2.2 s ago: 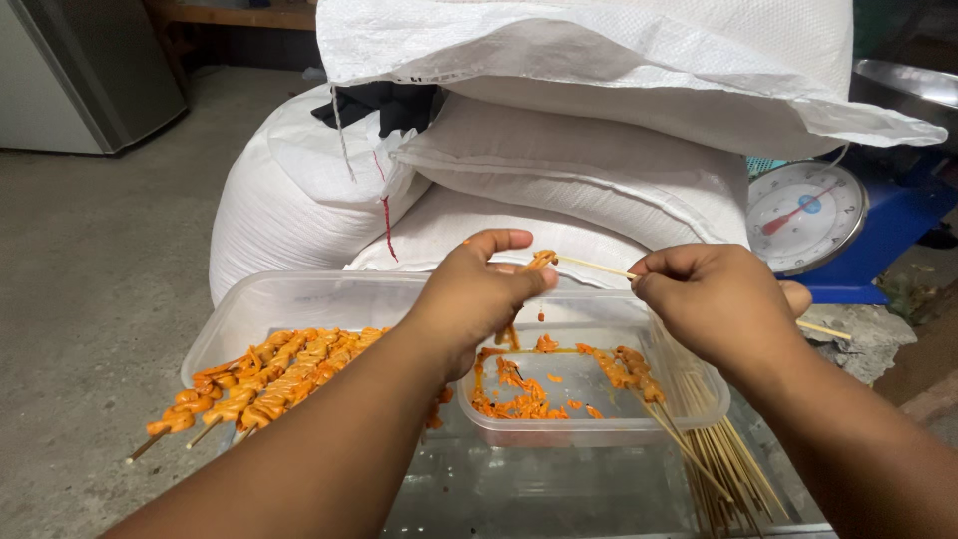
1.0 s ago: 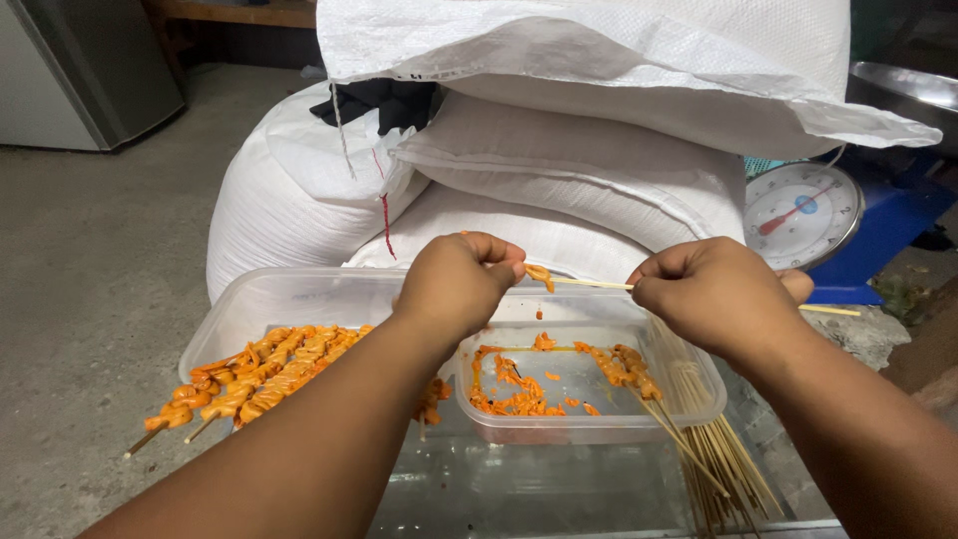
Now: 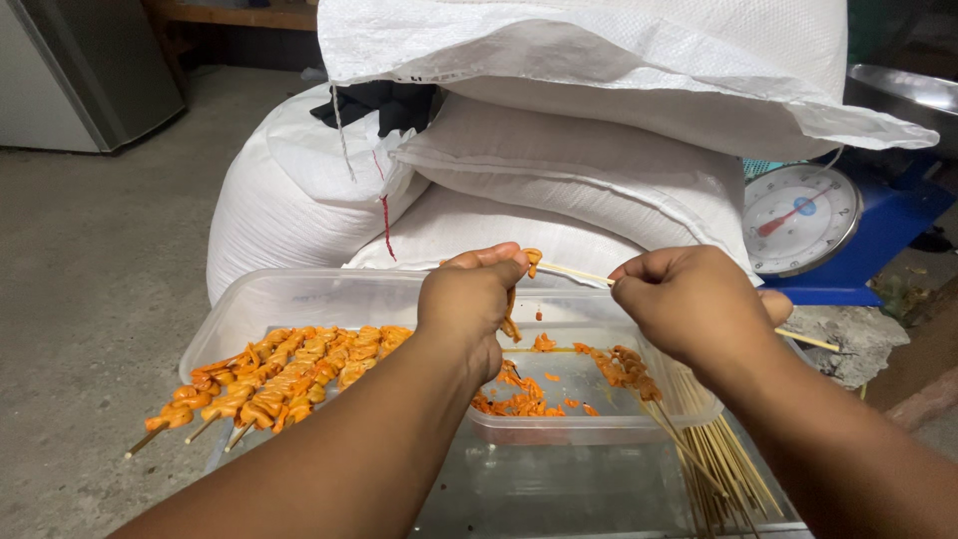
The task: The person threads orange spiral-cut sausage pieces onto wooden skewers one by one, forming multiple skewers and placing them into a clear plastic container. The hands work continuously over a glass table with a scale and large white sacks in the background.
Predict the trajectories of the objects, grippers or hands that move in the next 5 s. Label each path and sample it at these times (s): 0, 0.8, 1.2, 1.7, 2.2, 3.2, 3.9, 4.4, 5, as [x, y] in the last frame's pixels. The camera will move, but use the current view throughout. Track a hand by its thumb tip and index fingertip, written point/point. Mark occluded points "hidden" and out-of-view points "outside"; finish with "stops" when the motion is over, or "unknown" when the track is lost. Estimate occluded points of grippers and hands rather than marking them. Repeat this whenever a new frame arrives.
wooden skewer: [599, 279] [594, 275] [586, 271] [596, 257] [598, 261] [600, 248] [610, 241] [608, 239] [604, 235]
orange spiral sausage strip: [525, 271] [521, 270] [529, 266] [534, 220] [523, 223] [531, 221] [541, 207] [522, 214] [522, 210]
left hand: [528, 256]/[521, 250] [517, 242]/[524, 244] [523, 232]/[531, 238] [525, 233]/[526, 226] [505, 212]/[512, 214] [540, 236]/[537, 229] [516, 224]/[514, 215] [509, 214]/[504, 205] [510, 211]/[504, 202]
right hand: [621, 290]/[622, 297] [612, 287]/[615, 291] [606, 287]/[608, 288] [614, 275]/[608, 272] [614, 275]/[610, 275] [613, 261]/[608, 262] [624, 260]/[620, 255] [628, 256]/[628, 248] [627, 253]/[625, 244]

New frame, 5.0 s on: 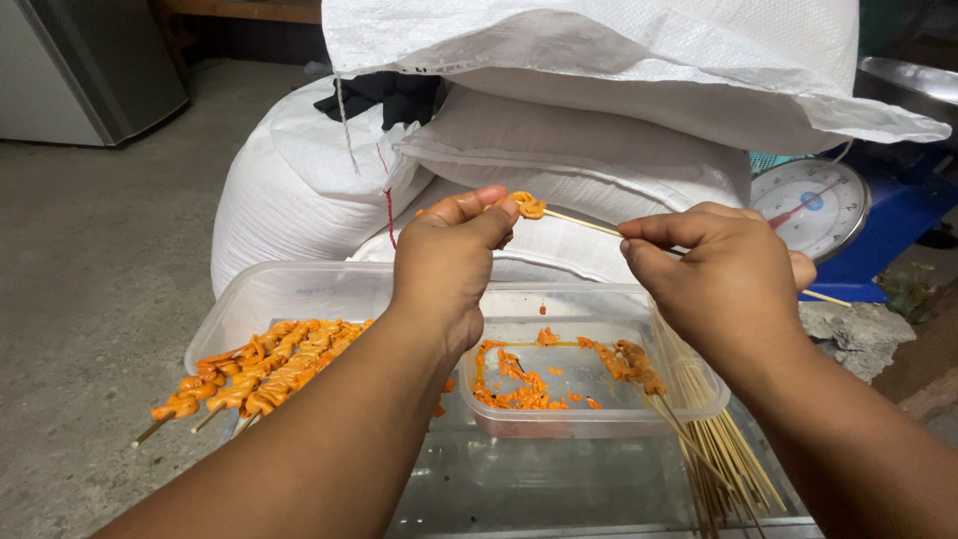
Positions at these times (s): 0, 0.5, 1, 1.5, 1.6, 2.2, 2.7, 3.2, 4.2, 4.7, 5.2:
wooden skewer: [608, 231] [607, 227] [611, 222] [611, 244] [613, 252] [609, 264] [609, 264] [607, 260] [596, 255] [584, 264] [572, 276]
orange spiral sausage strip: [525, 205] [526, 205] [529, 206] [540, 219] [540, 227] [535, 243] [536, 243] [532, 247] [529, 244] [522, 249] [524, 258]
left hand: [513, 206]/[508, 197] [515, 212]/[512, 197] [532, 223]/[517, 178] [517, 208]/[520, 208] [509, 213]/[515, 194] [517, 224]/[517, 239] [517, 230]/[518, 241] [513, 248]/[518, 246] [524, 242]/[528, 244] [530, 199]/[535, 214] [519, 228]/[531, 238]
right hand: [631, 249]/[629, 239] [637, 248]/[633, 236] [636, 236]/[628, 221] [630, 255]/[628, 258] [633, 258]/[628, 263] [632, 269]/[630, 279] [630, 267]/[630, 279] [628, 272]/[634, 281] [612, 265]/[617, 272] [599, 278]/[598, 285] [581, 291]/[581, 303]

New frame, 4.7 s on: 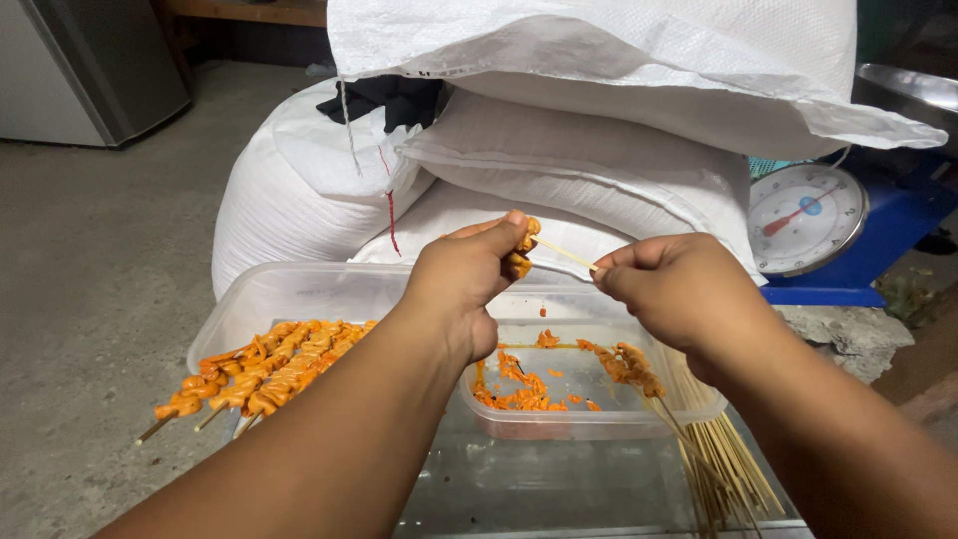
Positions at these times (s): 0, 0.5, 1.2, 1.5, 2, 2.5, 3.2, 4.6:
wooden skewer: [585, 264] [573, 275] [595, 266] [602, 267] [609, 263] [608, 259] [606, 252] [611, 262]
orange spiral sausage strip: [524, 249] [525, 257] [543, 227] [542, 236] [534, 244] [534, 239] [533, 231] [542, 244]
left hand: [532, 199]/[537, 213] [521, 227]/[532, 237] [504, 233]/[509, 231] [508, 235]/[509, 223] [516, 246]/[517, 233] [513, 245]/[512, 234] [516, 236]/[515, 226] [507, 242]/[508, 246]
right hand: [601, 277]/[599, 285] [582, 290]/[582, 302] [613, 283]/[607, 288] [621, 284]/[615, 289] [623, 271]/[628, 275] [623, 268]/[628, 261] [625, 265]/[627, 256] [621, 265]/[638, 275]

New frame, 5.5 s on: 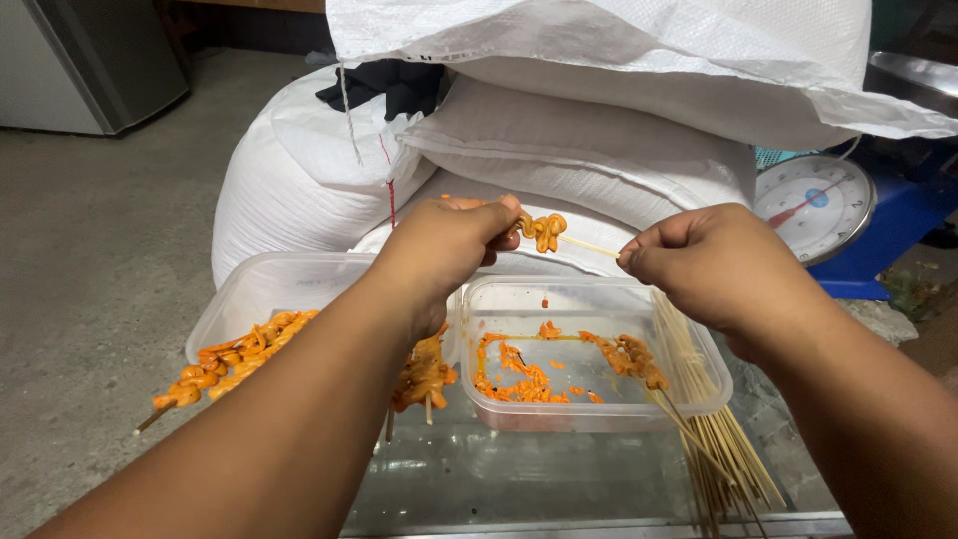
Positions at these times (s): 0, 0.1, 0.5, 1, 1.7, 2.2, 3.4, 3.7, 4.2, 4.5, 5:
wooden skewer: [608, 252] [609, 252] [608, 253] [605, 248] [605, 259] [603, 258] [576, 263] [569, 262] [554, 261] [576, 245] [557, 275]
left hand: [517, 207]/[517, 240] [515, 209]/[518, 236] [512, 212]/[509, 235] [517, 209]/[517, 230] [509, 208]/[509, 226] [515, 210]/[514, 235] [510, 200]/[523, 221] [507, 205]/[522, 224] [517, 217]/[530, 234] [513, 214]/[533, 239] [528, 209]/[530, 216]
right hand: [627, 259]/[628, 269] [624, 259]/[626, 269] [623, 258]/[627, 268] [620, 256]/[627, 271] [625, 263]/[626, 275] [622, 264]/[627, 278] [593, 278]/[596, 288] [582, 279]/[588, 290] [566, 273]/[574, 285] [581, 256]/[582, 258] [560, 283]/[557, 293]

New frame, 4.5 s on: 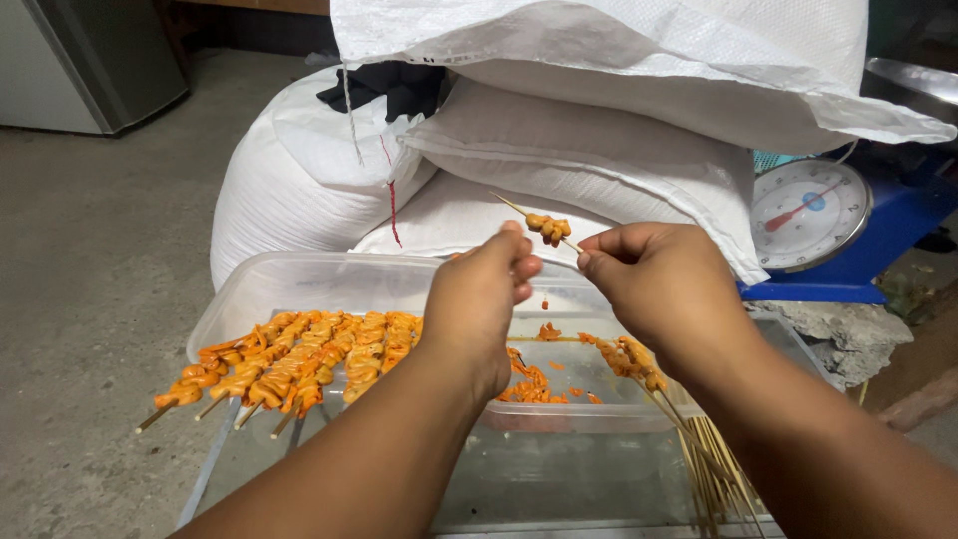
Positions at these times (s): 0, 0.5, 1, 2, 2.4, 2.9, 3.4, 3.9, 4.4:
wooden skewer: [578, 250] [559, 280] [558, 277] [558, 271] [559, 270] [558, 282] [564, 282] [561, 280] [577, 251]
orange spiral sausage strip: [548, 229] [530, 227] [534, 232] [516, 220] [519, 216] [523, 236] [529, 236] [526, 234] [542, 189]
left hand: [516, 218]/[535, 243] [531, 214]/[532, 221] [539, 221]/[543, 233] [545, 221]/[536, 223] [540, 228]/[529, 230] [521, 211]/[529, 228] [535, 212]/[536, 241] [538, 218]/[541, 238] [565, 215]/[566, 227]
right hand: [583, 261]/[583, 263] [562, 288]/[558, 298] [559, 289]/[557, 301] [559, 288]/[573, 284] [556, 282]/[568, 294] [558, 291]/[566, 309] [565, 294]/[568, 310] [560, 290]/[569, 310] [581, 266]/[577, 274]

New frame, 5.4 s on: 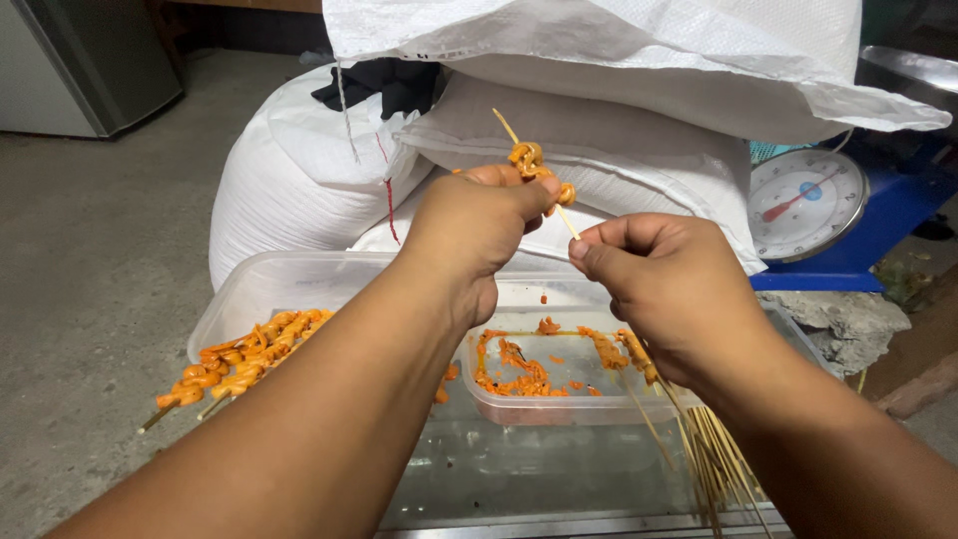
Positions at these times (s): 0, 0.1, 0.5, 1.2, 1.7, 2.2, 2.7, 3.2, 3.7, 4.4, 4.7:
wooden skewer: [575, 235] [577, 230] [573, 235] [598, 281] [580, 290] [575, 247] [577, 243] [577, 241] [572, 245] [574, 264] [575, 263]
orange spiral sausage strip: [539, 172] [540, 167] [534, 169] [552, 176] [530, 178] [533, 178] [532, 174] [534, 170] [527, 174] [531, 171] [500, 162]
left hand: [559, 187]/[549, 197] [562, 186]/[557, 192] [563, 188]/[488, 140] [569, 215]/[572, 236] [551, 185]/[563, 201] [523, 203]/[535, 212] [547, 211]/[546, 217] [539, 196]/[543, 210] [551, 201]/[550, 221] [526, 150]/[534, 166] [529, 170]/[526, 182]
right hand: [574, 244]/[573, 253] [576, 241]/[575, 251] [574, 247]/[574, 257] [588, 249]/[573, 259] [572, 271]/[560, 281] [573, 258]/[571, 265] [575, 252]/[573, 260] [576, 254]/[573, 255] [572, 254]/[570, 259] [576, 274]/[573, 288] [577, 277]/[575, 283]

